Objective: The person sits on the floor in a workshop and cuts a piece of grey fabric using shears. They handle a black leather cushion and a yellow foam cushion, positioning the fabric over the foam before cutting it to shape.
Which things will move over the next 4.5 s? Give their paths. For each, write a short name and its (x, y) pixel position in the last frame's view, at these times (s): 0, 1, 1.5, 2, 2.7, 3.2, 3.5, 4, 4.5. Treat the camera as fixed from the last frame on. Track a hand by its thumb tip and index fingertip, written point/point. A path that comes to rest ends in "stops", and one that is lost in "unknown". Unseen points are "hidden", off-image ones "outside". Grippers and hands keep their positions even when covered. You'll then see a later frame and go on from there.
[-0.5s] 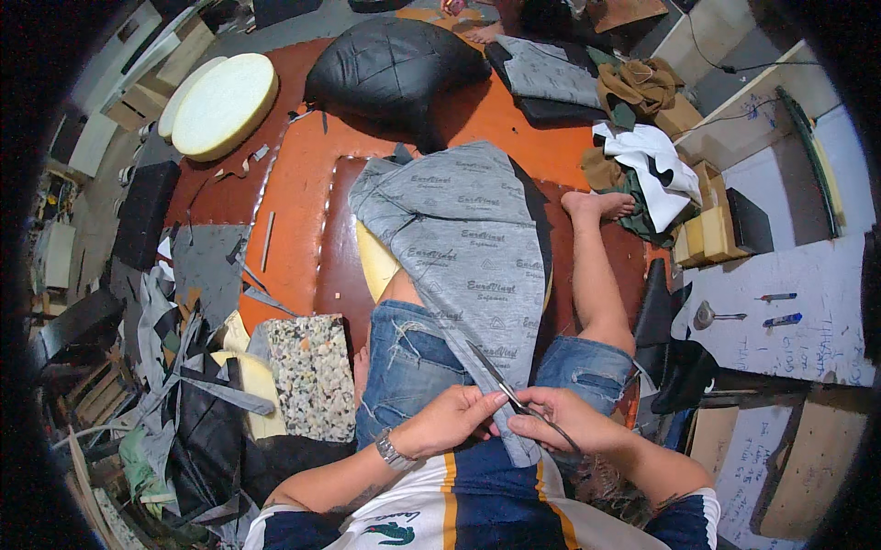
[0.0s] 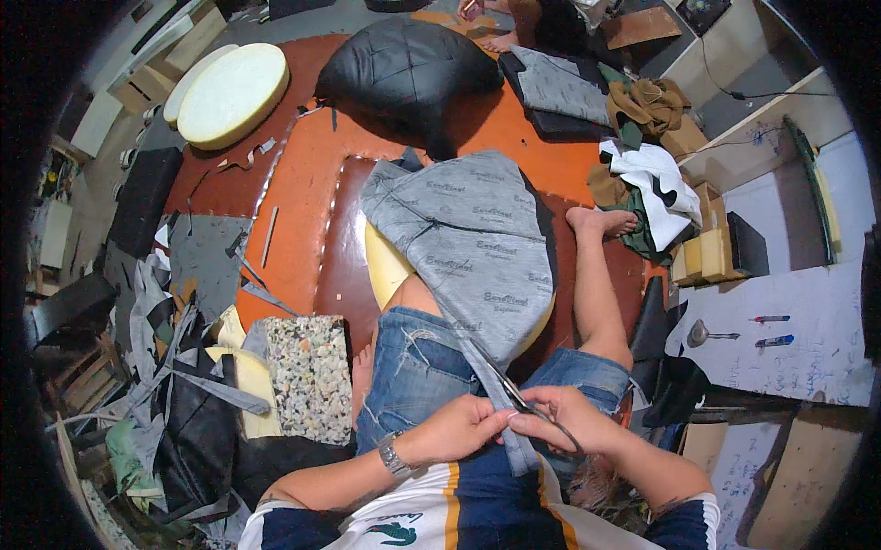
grey-backed vinyl fabric cover: (468, 247) (460, 233) (458, 225) (455, 223) (463, 237) (490, 222) (505, 280) (439, 317) (489, 340)
metal shears: (520, 400) (514, 355) (500, 343) (476, 333) (640, 357) (621, 378) (621, 381) (626, 387) hidden
grey fabric strip: (501, 406) (519, 396) (518, 398) (505, 400) hidden hidden hidden hidden hidden
left hand: (515, 413)/(502, 436) (541, 423)/(509, 440) (542, 430)/(507, 445) (529, 430)/(494, 444) (214, 291)/(226, 288) (438, 154)/(448, 151) (364, 272)/(373, 243) (361, 358)/(353, 334) (411, 272)/(396, 226)
right hand: (510, 422)/(507, 411) (507, 378)/(514, 374) (485, 360)/(499, 361) (462, 345)/(477, 352) (626, 351)/(617, 354) (611, 376)/(605, 376) (618, 376)/(607, 377) (614, 381)/(614, 386) (641, 376)/(640, 372)

